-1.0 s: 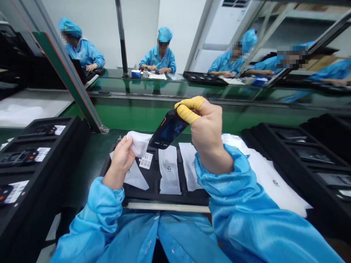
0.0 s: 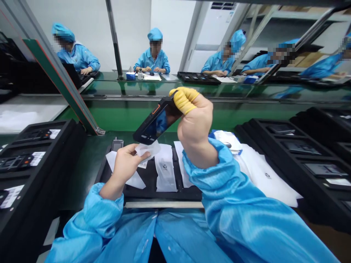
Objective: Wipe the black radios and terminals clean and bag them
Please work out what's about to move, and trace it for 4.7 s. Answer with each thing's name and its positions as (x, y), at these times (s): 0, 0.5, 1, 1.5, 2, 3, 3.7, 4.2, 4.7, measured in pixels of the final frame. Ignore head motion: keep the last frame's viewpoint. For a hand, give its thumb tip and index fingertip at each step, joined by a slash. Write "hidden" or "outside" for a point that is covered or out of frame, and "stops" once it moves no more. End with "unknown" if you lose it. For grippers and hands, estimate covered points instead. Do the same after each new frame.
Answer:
black handheld terminal with screen: (158, 121) (154, 137) (145, 144) (145, 148) (151, 153) (137, 170) stops
translucent white bag: (147, 150) (149, 151) (143, 149) (147, 145) (151, 148) (138, 166) stops
black handheld terminal with screen: (117, 147) (117, 147) (117, 147) (117, 147) (117, 147) (117, 147) (115, 151) (108, 145) (104, 141)
translucent white bag: (129, 174) (129, 174) (129, 174) (129, 174) (125, 169) (96, 165) (92, 174) (100, 180) (106, 176)
left hand: (152, 152)/(146, 150) (148, 145)/(149, 143) (136, 135)/(141, 129) (136, 126)/(139, 121) (114, 166)/(109, 174) (91, 164)/(82, 159) (86, 161)/(85, 164) (93, 168)/(94, 170) (108, 165)/(105, 167)
right hand: (175, 88)/(165, 92) (149, 114)/(150, 118) (148, 143)/(147, 118) (141, 147)/(142, 130) (156, 133)/(159, 131) (142, 149)/(143, 147) (120, 138)/(120, 138) (113, 132)/(114, 134) (127, 114)/(129, 117)

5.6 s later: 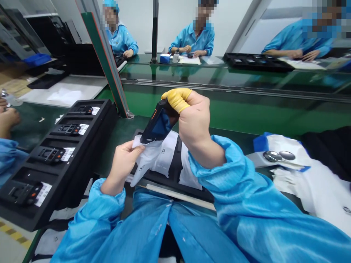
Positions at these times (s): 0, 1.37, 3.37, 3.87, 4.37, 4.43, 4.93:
black handheld terminal with screen: (160, 123) (138, 148) (191, 144) stops
translucent white bag: (145, 157) (139, 145) (189, 142) stops
black foam tray: (177, 164) (177, 164) (225, 158) outside stops
left hand: (146, 145)/(144, 145) (136, 115)/(140, 124) unknown
right hand: (168, 88)/(162, 98) (136, 143)/(141, 141) (239, 173)/(248, 164) unknown

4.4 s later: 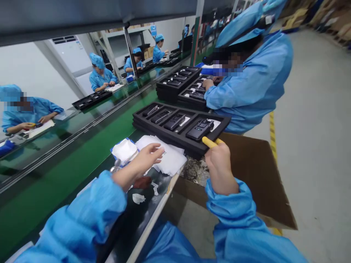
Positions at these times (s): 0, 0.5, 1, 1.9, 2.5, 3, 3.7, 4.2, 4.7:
black foam tray: (180, 123) (191, 125) (89, 164) outside (74, 252) outside outside stops
black radio with belt clip: (150, 112) (144, 110) outside outside outside outside outside stops
black radio with belt clip: (161, 117) (157, 116) (27, 185) outside outside outside outside stops
black radio with belt clip: (175, 121) (174, 120) (93, 165) (88, 242) (98, 230) (79, 252) (69, 260) (74, 253) outside
black radio with belt clip: (201, 129) (210, 133) (140, 165) (110, 208) (113, 206) (91, 230) (96, 227) (77, 242) (74, 245)
left hand: (164, 148)/(161, 147) (164, 124)/(159, 127) outside/(11, 233) outside unknown
right hand: (202, 138)/(207, 137) (216, 157)/(219, 149) (144, 191)/(137, 176) (110, 215)/(108, 200) (110, 214)/(121, 200) (111, 218)/(120, 204) (98, 244)/(105, 217) outside/(82, 240) outside/(75, 246)

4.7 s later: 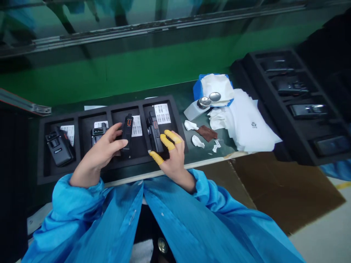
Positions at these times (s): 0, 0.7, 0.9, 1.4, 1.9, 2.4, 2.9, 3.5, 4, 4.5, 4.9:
black radio with belt clip: (127, 136) (131, 137) (131, 138) (134, 136) (141, 136) (139, 130) stops
black radio with belt clip: (155, 134) (154, 135) (154, 135) (155, 134) (155, 133) (154, 130) (154, 130) (155, 131) (154, 130) (152, 125) (153, 125)
small white wipe: (198, 142) (198, 142) (198, 142) (198, 142) (198, 142) (185, 136) (172, 131) (156, 132) (144, 131) (143, 141) (142, 144)
left hand: (130, 141)/(122, 123) (137, 154)/(129, 128) (137, 153)/(130, 129) (141, 148)/(128, 124) (142, 147)/(139, 121) (147, 157)/(159, 146) (145, 157)/(160, 148) (146, 156)/(160, 147) (146, 156)/(159, 148) stops
right hand: (152, 150)/(161, 136) (154, 129)/(162, 136) (155, 127)/(162, 135) (160, 135)/(162, 137) (157, 145)/(160, 137) (189, 143)/(182, 136) (183, 134)/(171, 129) (169, 135)/(153, 135) (156, 130)/(145, 133) (155, 138)/(144, 144) (153, 141)/(147, 147)

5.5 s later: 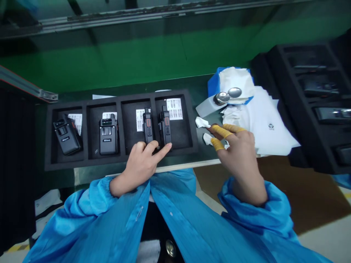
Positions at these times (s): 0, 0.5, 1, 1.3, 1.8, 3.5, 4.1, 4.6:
black radio with belt clip: (148, 128) (149, 128) (158, 133) (154, 134) (146, 141) (140, 106) (135, 109) (135, 109)
black radio with belt clip: (165, 128) (164, 124) (171, 126) (177, 129) (177, 135) hidden (165, 105) (165, 105)
left hand: (152, 153)/(169, 144) (157, 142)/(138, 113) (163, 138)/(154, 126) (159, 143)/(147, 133) (146, 144)/(138, 139) (146, 108)/(139, 109) (76, 132)/(60, 124) (69, 141)/(52, 128)
right hand: (210, 138)/(208, 129) (159, 135)/(169, 115) (166, 135)/(168, 119) (173, 138)/(179, 121) (172, 148)/(179, 132) unknown

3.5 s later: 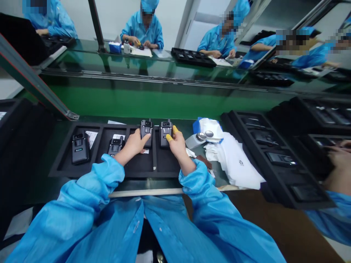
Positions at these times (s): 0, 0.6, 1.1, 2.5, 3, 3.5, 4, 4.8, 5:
black radio with belt clip: (80, 148) (81, 143) (84, 142) (86, 145) (81, 150) (88, 159) (72, 157) (93, 151) (92, 150)
black radio with belt clip: (115, 148) (115, 148) (115, 148) (99, 152) (104, 150) (111, 152) (123, 156) (128, 153) (125, 152)
left hand: (150, 135)/(144, 135) (93, 144)/(81, 135) (83, 150)/(72, 138) (85, 157)/(86, 143) (86, 155)/(76, 140) (92, 160)/(75, 144) (66, 147)/(77, 146) (91, 167)/(81, 131) (90, 167)/(81, 131)

